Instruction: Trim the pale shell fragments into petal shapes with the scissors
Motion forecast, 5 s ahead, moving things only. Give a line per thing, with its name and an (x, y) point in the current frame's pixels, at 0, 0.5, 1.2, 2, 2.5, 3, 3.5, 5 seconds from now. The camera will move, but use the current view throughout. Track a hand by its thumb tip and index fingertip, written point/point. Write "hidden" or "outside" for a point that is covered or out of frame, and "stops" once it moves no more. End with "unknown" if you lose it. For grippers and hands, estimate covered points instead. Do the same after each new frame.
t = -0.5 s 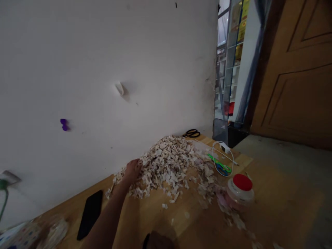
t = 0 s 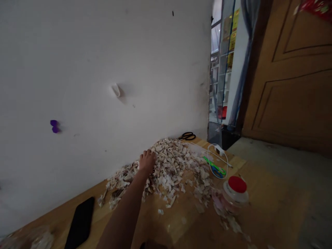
black-handled scissors: hidden (141, 247) (147, 225) (148, 226) (146, 229) (136, 248) (137, 247) (138, 244)
pale shell fragment: hidden hidden (113, 230) outside (122, 231) (119, 235) (115, 240) hidden
left hand: (155, 159)/(155, 154) (130, 198)/(133, 198) (112, 230)/(117, 225) (120, 237)/(121, 238) (122, 233)/(119, 235) unknown

